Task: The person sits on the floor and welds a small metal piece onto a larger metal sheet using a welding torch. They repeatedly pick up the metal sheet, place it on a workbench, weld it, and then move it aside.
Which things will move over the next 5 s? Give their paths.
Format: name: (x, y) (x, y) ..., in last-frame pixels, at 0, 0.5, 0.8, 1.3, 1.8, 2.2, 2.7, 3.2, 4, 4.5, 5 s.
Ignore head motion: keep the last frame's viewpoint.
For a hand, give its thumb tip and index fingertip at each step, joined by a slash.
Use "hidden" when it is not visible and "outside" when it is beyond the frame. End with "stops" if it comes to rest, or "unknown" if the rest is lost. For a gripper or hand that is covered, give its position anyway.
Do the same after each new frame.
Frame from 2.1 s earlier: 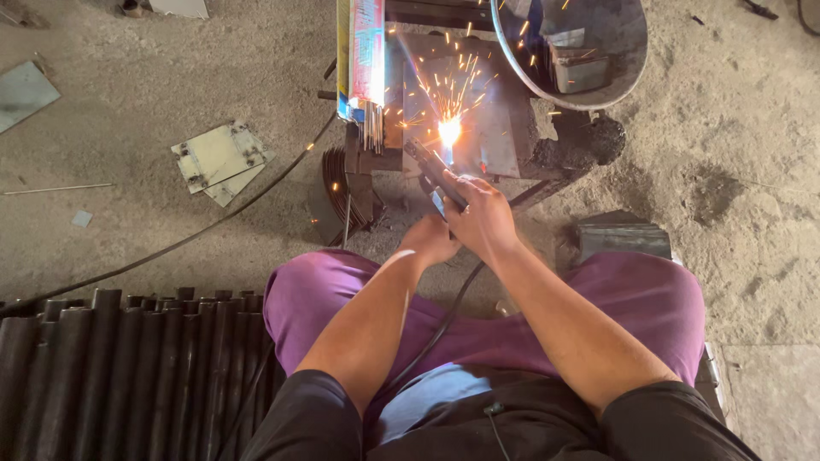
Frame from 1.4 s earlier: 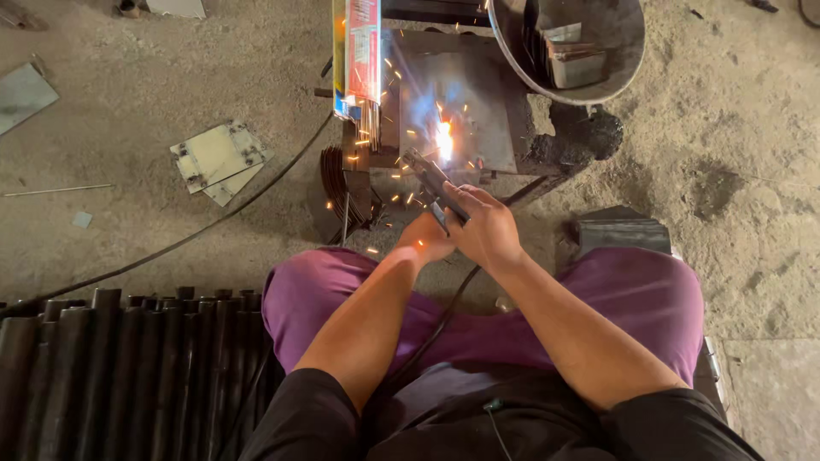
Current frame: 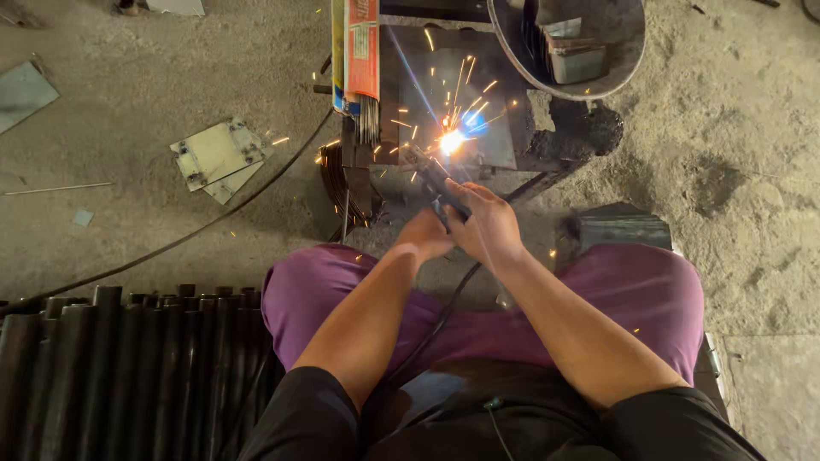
black welding electrode holder: (441, 188) (442, 191) (448, 190) (594, 153) (556, 157) (583, 157) (530, 183) (527, 182) (523, 182) (525, 183) (530, 182)
left hand: (461, 227)/(456, 217) (451, 237)/(445, 228) (458, 237)/(448, 222) (457, 240)/(448, 220) (465, 241)/(460, 214) (462, 240)/(452, 209) (463, 238)/(454, 207) (461, 236)/(453, 209) (456, 241)/(445, 231) stops
right hand: (448, 209)/(449, 180) (448, 208)/(449, 183) (454, 203)/(458, 177) (561, 166)/(601, 146) (535, 186)/(577, 148) (561, 179)/(591, 150) (514, 210)/(541, 172) (513, 209)/(541, 169) (507, 210)/(537, 168) (512, 208)/(537, 171) (515, 207)/(533, 165)

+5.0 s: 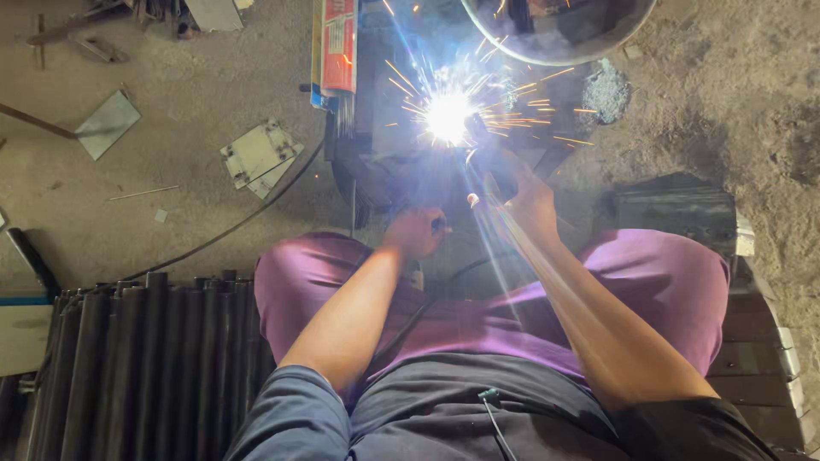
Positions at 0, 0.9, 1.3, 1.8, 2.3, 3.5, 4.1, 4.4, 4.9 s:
black welding electrode holder: (489, 168) (486, 172) (484, 173) (569, 140) (532, 138) (499, 148) (506, 149) stops
metal sheet with welded bracket: (430, 93) (430, 93) (430, 93) (430, 93) (435, 120) (460, 117) stops
left hand: (450, 232)/(441, 222) (446, 233)/(438, 225) (442, 219)/(437, 214) (420, 187)/(443, 193) (371, 180)/(394, 198) (362, 159)/(365, 161) stops
right hand: (472, 196)/(495, 148) (470, 202)/(504, 153) (472, 204)/(503, 154) (595, 132)/(558, 143) (524, 166)/(537, 129) (489, 174)/(502, 143) (496, 171)/(507, 144) (496, 170)/(506, 143) (490, 174)/(504, 139)

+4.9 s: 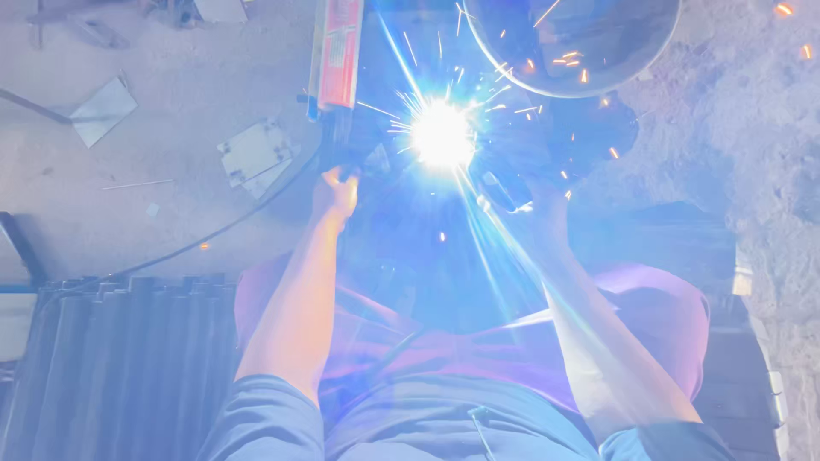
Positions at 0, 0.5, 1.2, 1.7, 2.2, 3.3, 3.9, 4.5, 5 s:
black welding electrode holder: (501, 179) (496, 173) (497, 180) (495, 168) hidden (494, 171) (492, 170) (486, 165) (633, 150)
left hand: (358, 170)/(359, 170) (356, 170)/(361, 172) (358, 172)/(362, 171) (358, 171)/(363, 171) (361, 166)/(355, 160) (359, 163)/(356, 162) (356, 163)/(354, 163) (356, 160)/(355, 161) (456, 316)/(445, 296)
right hand: (484, 200)/(501, 165) (483, 201)/(503, 168) (501, 182)/(501, 184) (487, 192)/(501, 179) (495, 190)/(505, 175) (482, 192)/(496, 168) (487, 192)/(497, 160) (476, 194)/(490, 154) (670, 145)/(626, 153)

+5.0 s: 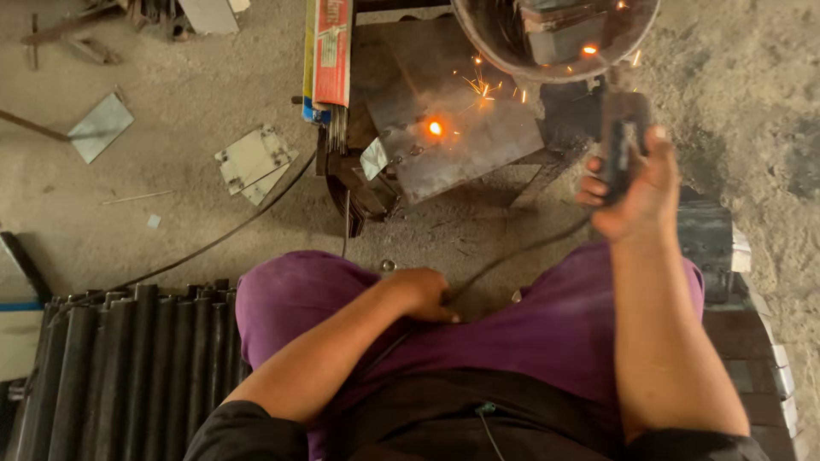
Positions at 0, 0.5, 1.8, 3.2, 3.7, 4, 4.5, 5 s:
black welding electrode holder: (621, 141) (756, 322) (736, 240) (736, 240) (736, 240) (757, 301) outside outside
metal sheet with welded bracket: (452, 136) (452, 136) (575, 182) (701, 249) stops
left hand: (454, 315)/(442, 296) (416, 225)/(406, 226) (522, 43)/(524, 91) (348, 126)/(379, 148) (374, 132)/(392, 149) (397, 146)/(412, 158) (509, 137)/(516, 149) (530, 146)/(532, 160)
right hand: (658, 135)/(615, 145) (765, 323)/(728, 309) (670, 220)/(642, 218) (642, 237)/(620, 234) (682, 239)/(667, 236) (719, 281)/(700, 275) outside outside

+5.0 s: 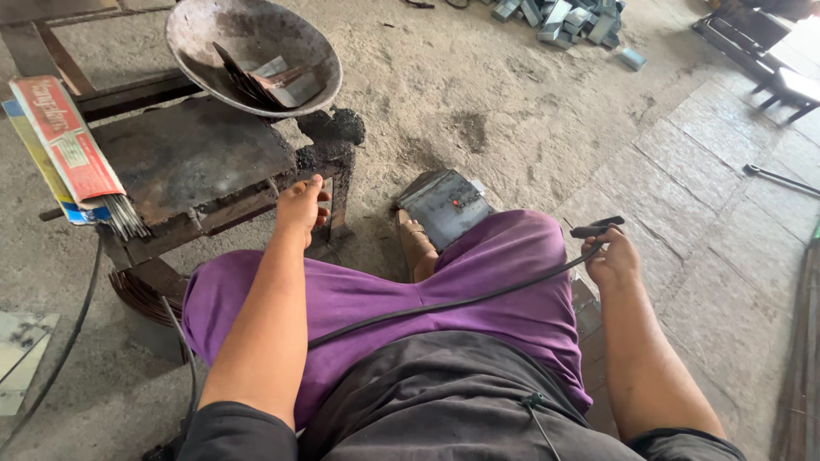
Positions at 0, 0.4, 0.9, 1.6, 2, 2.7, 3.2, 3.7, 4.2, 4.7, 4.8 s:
black welding electrode holder: (597, 230) (576, 198) (525, 171) hidden hidden hidden hidden hidden hidden hidden hidden
plain curved gray metal sheet: hidden hidden hidden hidden (196, 353) (191, 353) (185, 368) outside (177, 150) (245, 181) (243, 182)
left hand: (317, 177)/(325, 188) (289, 187)/(298, 197) (244, 223)/(252, 229) (133, 377)/(139, 381) (218, 358)/(207, 373) (222, 357)/(208, 372) (187, 383)/(192, 390) (9, 441)/(14, 445) (143, 237)/(136, 225) (202, 249)/(202, 221) (195, 251)/(199, 222)
right hand: (602, 237)/(609, 227) (579, 210)/(589, 195) (516, 182)/(521, 178) (483, 191)/(489, 192) (455, 181)/(465, 173) (329, 206)/(324, 190) (355, 213)/(348, 199) (377, 208)/(368, 189) (446, 197)/(438, 180) (362, 192)/(344, 150) (324, 183)/(292, 141)

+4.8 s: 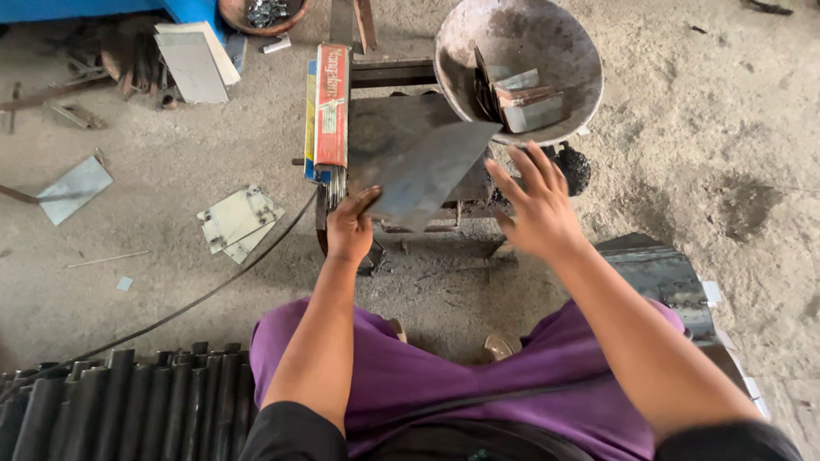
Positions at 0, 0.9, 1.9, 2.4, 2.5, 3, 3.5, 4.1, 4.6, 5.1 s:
plain curved gray metal sheet: (429, 173) (413, 179) (340, 137) (216, 113) (219, 112) (269, 118) (412, 173) (403, 174) (407, 170) (404, 167)
left hand: (363, 212)/(378, 190) (359, 187)/(374, 165) (311, 187)/(310, 186) (238, 173)/(244, 164) (240, 171)/(247, 162) (259, 170)/(258, 173) (389, 218)/(411, 199) (400, 226)/(419, 205) (406, 230)/(420, 200) (415, 226)/(420, 197)
right hand: (498, 215)/(492, 163) (481, 174)/(453, 156) (541, 203)/(553, 181) (495, 248)/(500, 235) (485, 255)/(492, 243) (481, 251)/(484, 239) (487, 234)/(488, 220) (530, 183)/(527, 175) (494, 130)/(505, 117) (499, 127)/(505, 105)

